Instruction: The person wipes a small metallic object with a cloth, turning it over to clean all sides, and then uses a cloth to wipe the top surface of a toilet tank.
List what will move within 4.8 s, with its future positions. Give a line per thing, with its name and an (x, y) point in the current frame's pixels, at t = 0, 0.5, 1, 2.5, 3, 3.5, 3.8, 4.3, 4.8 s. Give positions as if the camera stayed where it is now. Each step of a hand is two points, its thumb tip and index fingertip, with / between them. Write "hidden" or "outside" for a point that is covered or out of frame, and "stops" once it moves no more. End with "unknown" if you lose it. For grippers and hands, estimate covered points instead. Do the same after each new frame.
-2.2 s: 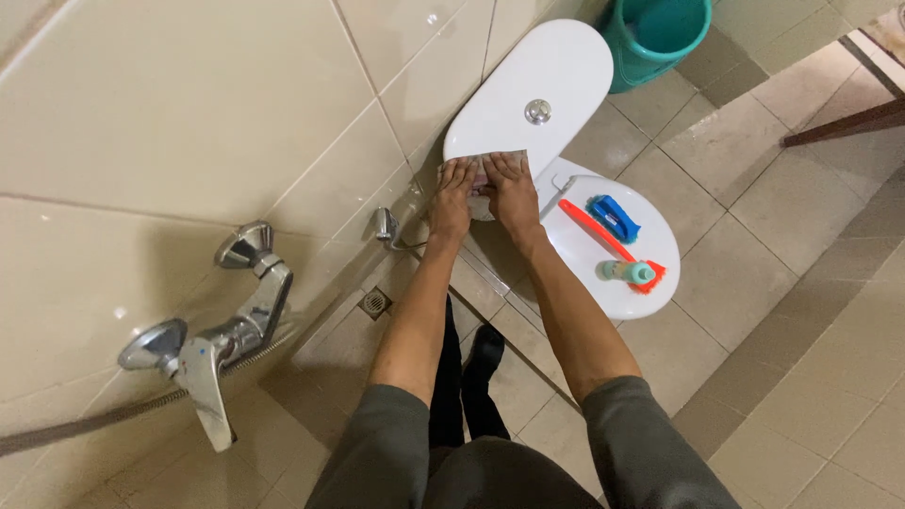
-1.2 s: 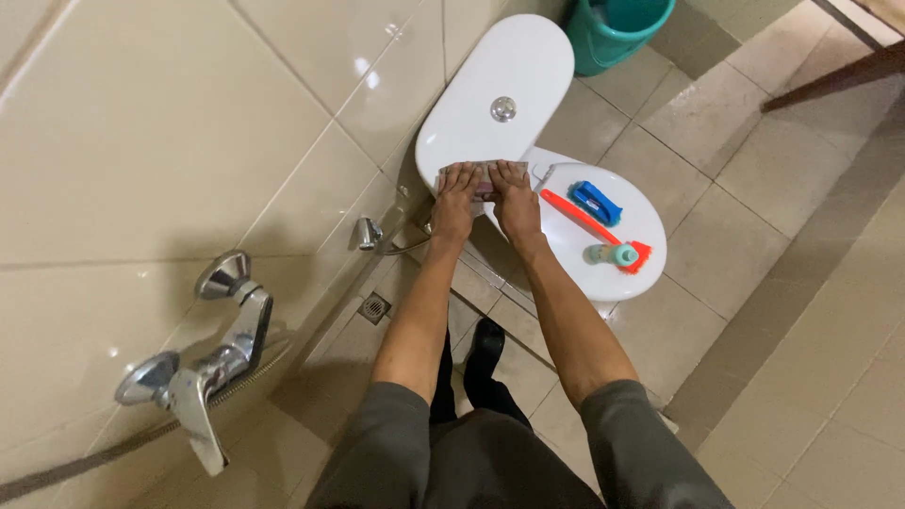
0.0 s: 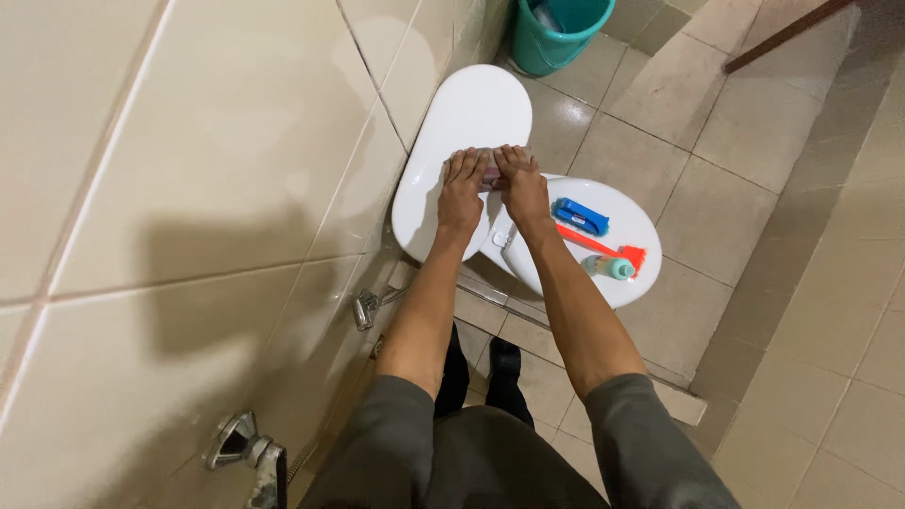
gray and purple cleaning cloth: (488, 167) (493, 148) (492, 119) (473, 144) (460, 162) (463, 177) (463, 198) (465, 223) (461, 217)
left hand: (467, 187)/(484, 154) (473, 173)/(488, 136) (476, 144)/(488, 105) (455, 172)/(464, 136) (445, 191)/(450, 157) (451, 207)/(453, 176) (454, 224)/(454, 193) (458, 251)/(454, 216) (448, 241)/(447, 209)
right hand: (501, 183)/(496, 150) (501, 166)/(501, 132) (502, 131)/(500, 102) (482, 162)/(474, 129) (468, 180)/(459, 149) (473, 198)/(462, 168) (475, 214)/(464, 185) (476, 241)/(467, 210) (478, 231)/(461, 203)

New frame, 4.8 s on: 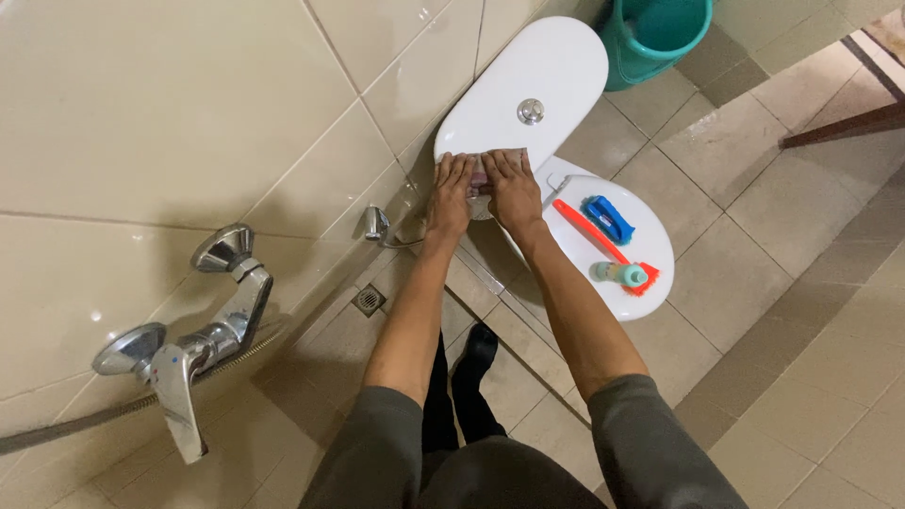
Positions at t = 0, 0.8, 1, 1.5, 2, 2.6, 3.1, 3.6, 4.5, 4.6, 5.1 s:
gray and purple cleaning cloth: (481, 170) (478, 136) (476, 133) (477, 136) (478, 178) (501, 220) (564, 280) (593, 347) (602, 332) (595, 320) (567, 268)
left hand: (458, 191)/(469, 157) (459, 172)/(468, 131) (461, 172)/(468, 131) (465, 176)/(468, 129) (472, 214)/(465, 159) (480, 228)/(490, 188) (527, 274)/(538, 216) (535, 296)/(558, 247) (531, 293)/(586, 265) (532, 281)/(580, 260) (519, 254)/(553, 241)
right hand: (492, 190)/(486, 154) (490, 160)/(484, 123) (489, 158)/(482, 122) (483, 164)/(484, 125) (490, 209)/(487, 157) (506, 233)/(508, 200) (571, 272)/(566, 239) (591, 318)/(594, 284) (574, 329)/(600, 304) (572, 324)/(593, 296) (557, 283)/(568, 263)

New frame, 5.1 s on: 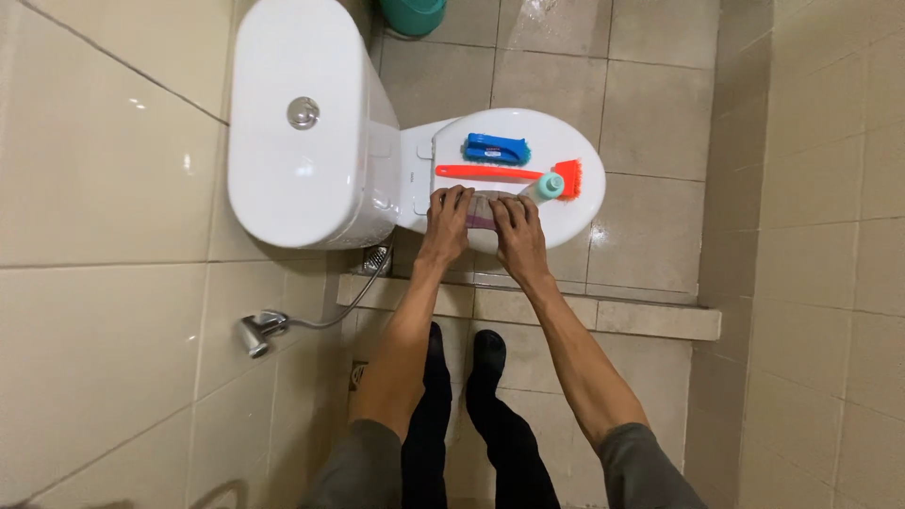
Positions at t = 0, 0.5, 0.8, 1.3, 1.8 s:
left hand: (456, 227)/(471, 189) (458, 238)/(469, 203) (457, 241)/(469, 208) (465, 244)/(466, 222) (479, 225)/(476, 196)
right hand: (504, 226)/(494, 200) (498, 233)/(487, 209) (497, 237)/(487, 213) (496, 243)/(501, 224) (530, 210)/(556, 178)

